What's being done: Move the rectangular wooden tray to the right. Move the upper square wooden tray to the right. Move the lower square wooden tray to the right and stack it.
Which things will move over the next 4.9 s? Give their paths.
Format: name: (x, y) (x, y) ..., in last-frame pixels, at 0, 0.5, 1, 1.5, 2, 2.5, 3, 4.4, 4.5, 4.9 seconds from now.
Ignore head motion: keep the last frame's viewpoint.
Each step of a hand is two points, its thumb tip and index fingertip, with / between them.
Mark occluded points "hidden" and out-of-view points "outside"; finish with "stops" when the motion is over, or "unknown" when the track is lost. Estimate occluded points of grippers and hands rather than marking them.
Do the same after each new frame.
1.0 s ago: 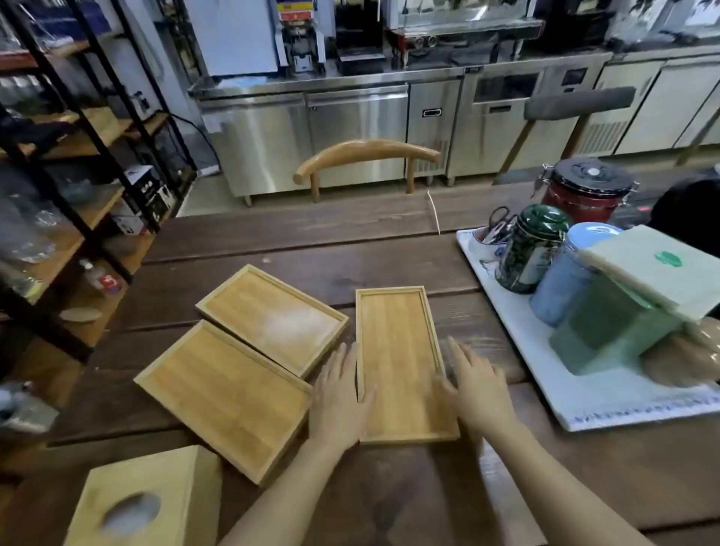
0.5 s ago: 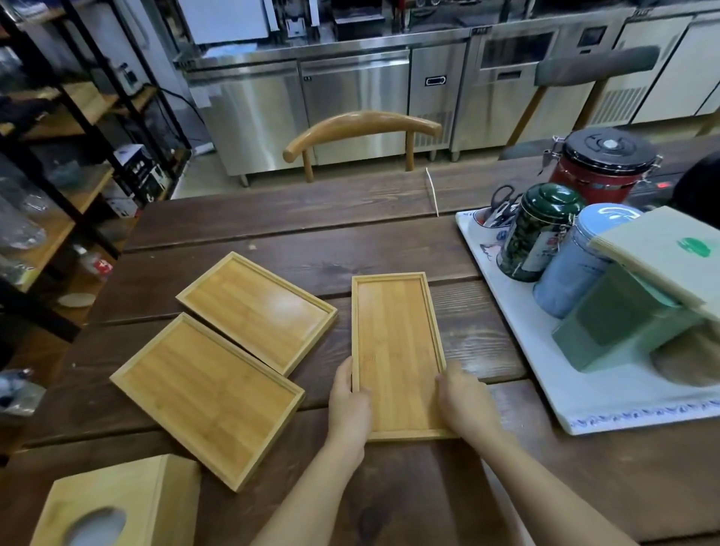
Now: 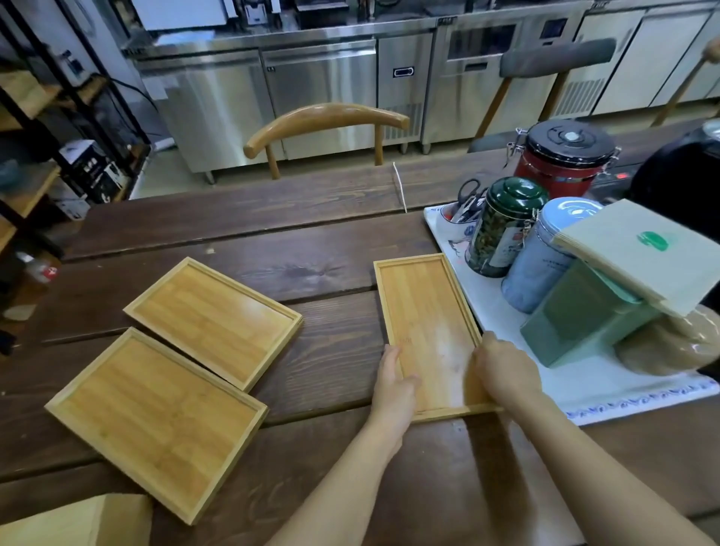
light wooden tray: (214, 321) (214, 321) (208, 320) (211, 324) (263, 309) (425, 323) (438, 329) (429, 329) stops
light wooden tray: (158, 417) (158, 417) (158, 417) (158, 417) (158, 417) (158, 417) (158, 417) (201, 401) (215, 390) (382, 303)
left hand: (415, 374)/(400, 340) (280, 344)/(266, 326) (243, 360)/(209, 345) (242, 364)/(203, 349) (251, 341)/(233, 330) (399, 352)/(382, 329) (412, 363)/(390, 329) (152, 414)/(144, 421) (160, 415)/(171, 408) (349, 337)/(338, 309)
right hand: (492, 352)/(491, 346) (368, 318)/(373, 316) (261, 330)/(286, 309) (282, 312)/(301, 315) (332, 310)/(335, 317) (486, 351)/(498, 362) (493, 359)/(505, 374) (225, 384)/(242, 379) (252, 369)/(253, 375) (430, 298)/(429, 320)

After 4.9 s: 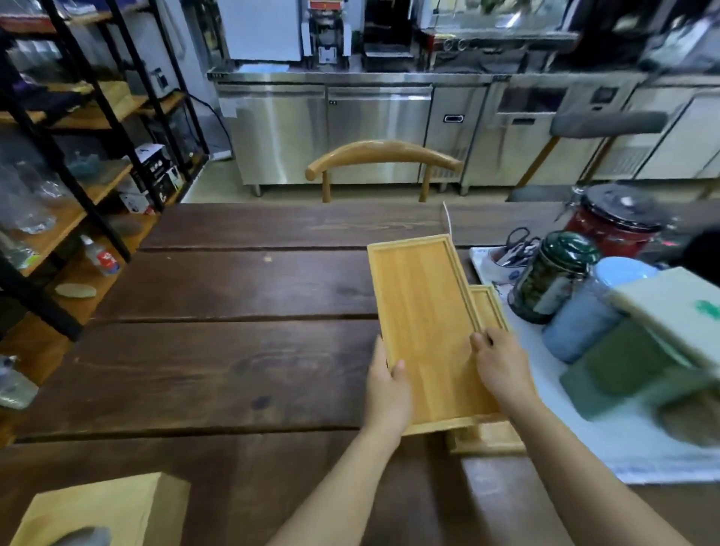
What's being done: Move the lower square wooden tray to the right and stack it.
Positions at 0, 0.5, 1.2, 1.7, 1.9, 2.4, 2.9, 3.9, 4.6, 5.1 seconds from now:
light wooden tray: (431, 330) (488, 364) (474, 354) (476, 356) (476, 355) (477, 357) (484, 362) (479, 360) (470, 356) (470, 356)
left hand: (397, 357)/(388, 329) (457, 388)/(443, 348) (448, 380)/(435, 343) (453, 384)/(433, 349) (454, 384)/(431, 350) (454, 387)/(434, 351) (458, 393)/(438, 355) (453, 383)/(432, 356) (384, 357)/(366, 337) (18, 511)/outside
right hand: (477, 332)/(475, 352) (538, 374)/(538, 395) (525, 358)/(523, 377) (525, 360)/(523, 375) (522, 360)/(524, 381) (523, 363)/(526, 387) (529, 365)/(531, 385) (522, 363)/(518, 384) (460, 332)/(473, 318) (169, 462)/(200, 419)

